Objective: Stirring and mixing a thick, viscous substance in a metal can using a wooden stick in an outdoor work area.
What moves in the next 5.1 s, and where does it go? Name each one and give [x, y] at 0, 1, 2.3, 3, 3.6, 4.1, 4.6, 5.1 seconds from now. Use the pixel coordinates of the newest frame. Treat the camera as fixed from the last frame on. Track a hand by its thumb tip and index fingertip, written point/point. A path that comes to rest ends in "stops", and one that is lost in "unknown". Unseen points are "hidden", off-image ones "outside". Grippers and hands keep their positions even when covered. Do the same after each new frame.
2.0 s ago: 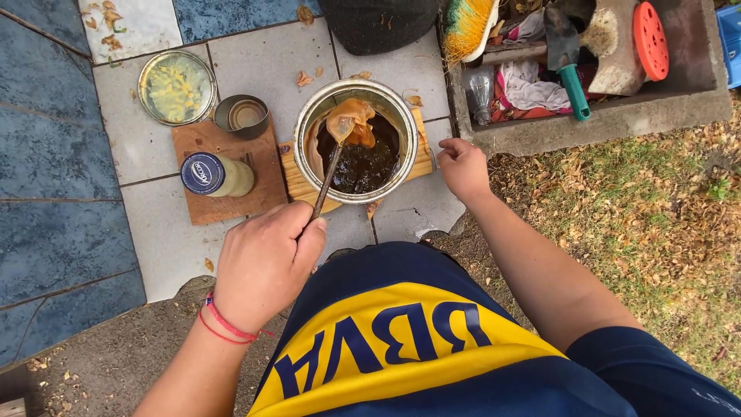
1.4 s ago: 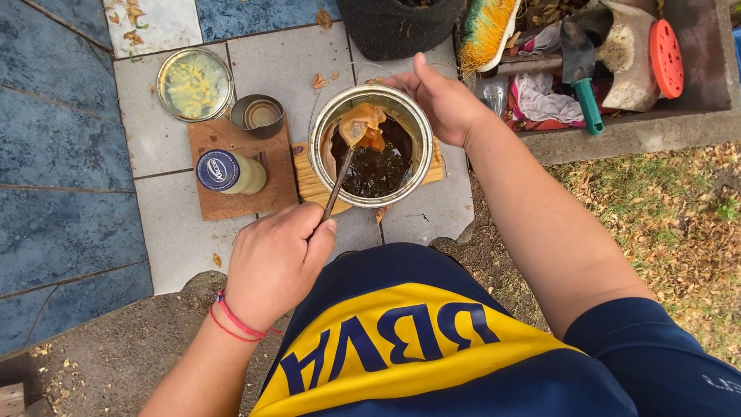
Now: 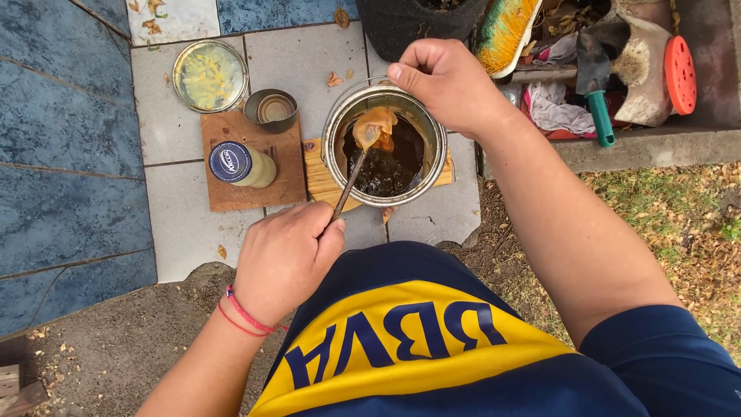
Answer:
open metal can with wire handle: [384, 144] [382, 137] outside outside outside outside outside outside
long stirrer with amber-coated tip: [353, 176] [381, 200] outside outside outside outside outside outside
left hand: [338, 224]/[315, 240] [385, 251]/[370, 279] outside outside outside outside outside outside
right hand: [388, 69]/[401, 87] [337, 70]/[375, 103] outside outside outside outside outside outside

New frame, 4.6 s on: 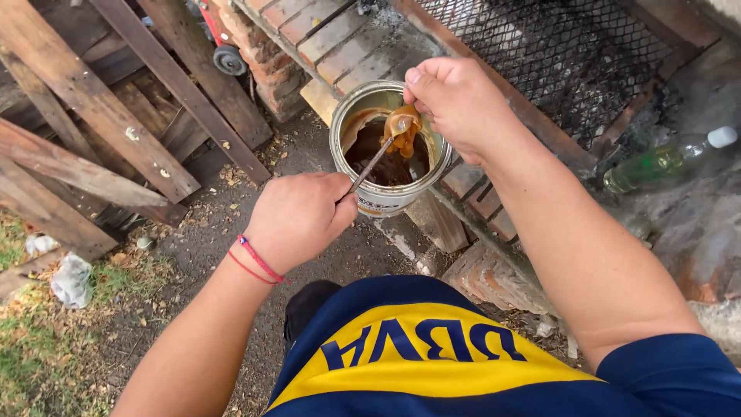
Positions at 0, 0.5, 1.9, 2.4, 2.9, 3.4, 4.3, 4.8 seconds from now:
open metal can with wire handle: [390, 145] [392, 54] outside stops
long stirrer with amber-coated tip: [374, 161] [376, 63] outside outside outside outside outside [371, 0]
left hand: [353, 196]/[330, 208] [350, 88]/[329, 97] outside outside outside [342, 4]/[325, 9] [344, 2]/[330, 9] [345, 17]/[333, 21]
right hand: [409, 74]/[411, 104] outside/[416, 12] [478, 42]/[479, 49] [451, 129]/[454, 119] [419, 200]/[421, 192] [414, 205]/[417, 199] stops

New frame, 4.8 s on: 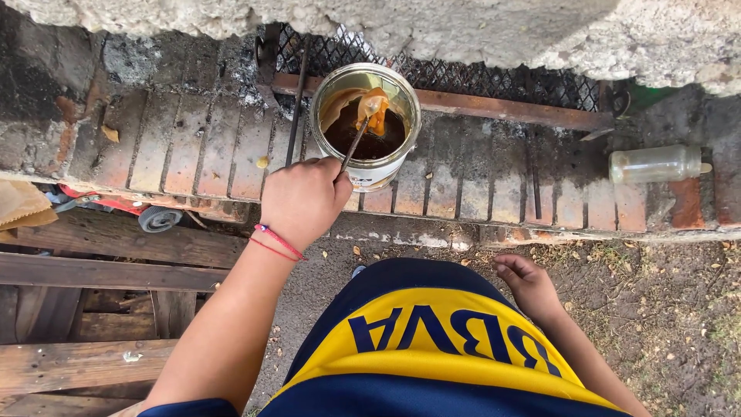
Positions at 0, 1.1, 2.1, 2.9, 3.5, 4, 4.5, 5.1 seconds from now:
long stirrer with amber-coated tip: [355, 141] [386, 153] [374, 146] [351, 133] [341, 134] [333, 124] [326, 113] [338, 133]
left hand: [345, 177]/[330, 186] [375, 190]/[362, 204] [363, 185]/[348, 203] [341, 172]/[323, 189] [322, 171]/[303, 189] [317, 160]/[298, 183] [292, 143]/[283, 169] [314, 167]/[299, 182]

